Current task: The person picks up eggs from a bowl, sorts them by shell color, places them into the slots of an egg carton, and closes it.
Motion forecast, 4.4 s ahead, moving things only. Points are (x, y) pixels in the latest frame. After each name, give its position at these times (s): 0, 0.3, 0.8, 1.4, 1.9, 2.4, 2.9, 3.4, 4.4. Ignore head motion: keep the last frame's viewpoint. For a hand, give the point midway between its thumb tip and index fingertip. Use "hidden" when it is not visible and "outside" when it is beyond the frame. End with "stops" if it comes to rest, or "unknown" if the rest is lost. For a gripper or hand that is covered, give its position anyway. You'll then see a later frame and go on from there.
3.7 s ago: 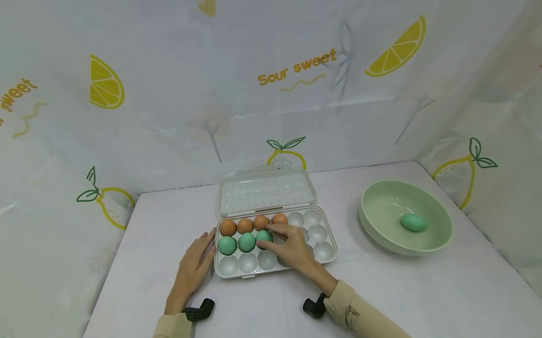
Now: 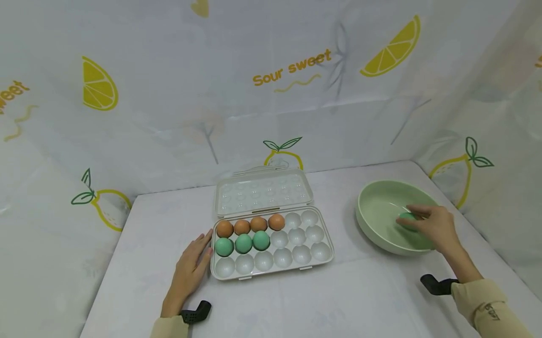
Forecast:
green egg: (408, 221) (407, 222) (402, 225) (395, 214) (383, 204) (365, 203) (328, 211) (303, 220) (279, 240)
right hand: (409, 215) (409, 219) (403, 228) (396, 213) (387, 203) (367, 201) (331, 211) (305, 221) (279, 239)

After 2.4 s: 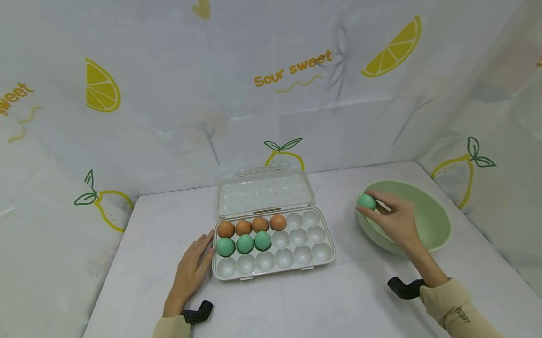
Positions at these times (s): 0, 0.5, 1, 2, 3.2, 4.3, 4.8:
green egg: (367, 203) (330, 212) (304, 220) (280, 240) stops
left hand: (218, 241) (218, 241) (218, 242) (218, 242) (218, 242) (219, 241) (221, 222)
right hand: (369, 201) (333, 212) (306, 221) (280, 239) (290, 230) (323, 203) (323, 201)

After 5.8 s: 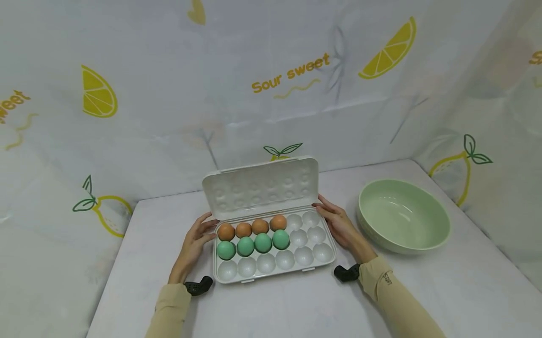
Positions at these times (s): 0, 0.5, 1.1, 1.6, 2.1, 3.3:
white plastic egg carton with hinged lid: (268, 221) (269, 226) (271, 231) (272, 239) (273, 245) hidden
left hand: (219, 224) (219, 226) (218, 225) (214, 224) (226, 262) unknown
right hand: (325, 201) (329, 193) (327, 191) (331, 203) (330, 242) unknown

